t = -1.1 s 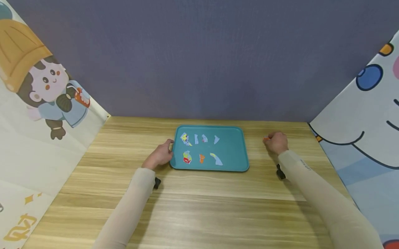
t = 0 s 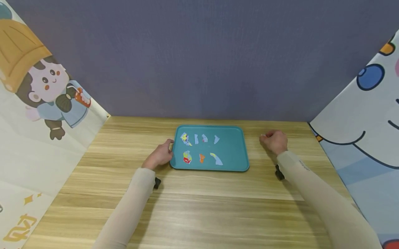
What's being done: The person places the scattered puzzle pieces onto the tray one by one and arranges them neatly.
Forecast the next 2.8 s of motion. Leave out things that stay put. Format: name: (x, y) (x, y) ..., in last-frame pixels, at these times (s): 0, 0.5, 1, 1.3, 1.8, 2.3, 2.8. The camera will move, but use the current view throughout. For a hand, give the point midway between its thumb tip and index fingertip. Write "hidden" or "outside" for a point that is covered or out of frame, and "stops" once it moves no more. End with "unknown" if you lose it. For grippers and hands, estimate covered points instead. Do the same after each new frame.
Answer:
small orange puzzle piece: hidden (257, 129) (249, 127) (239, 134) (234, 145) (227, 152) (228, 157)
right hand: (267, 137) (262, 130) (252, 129) (242, 137) (237, 149) (230, 155) (230, 158)

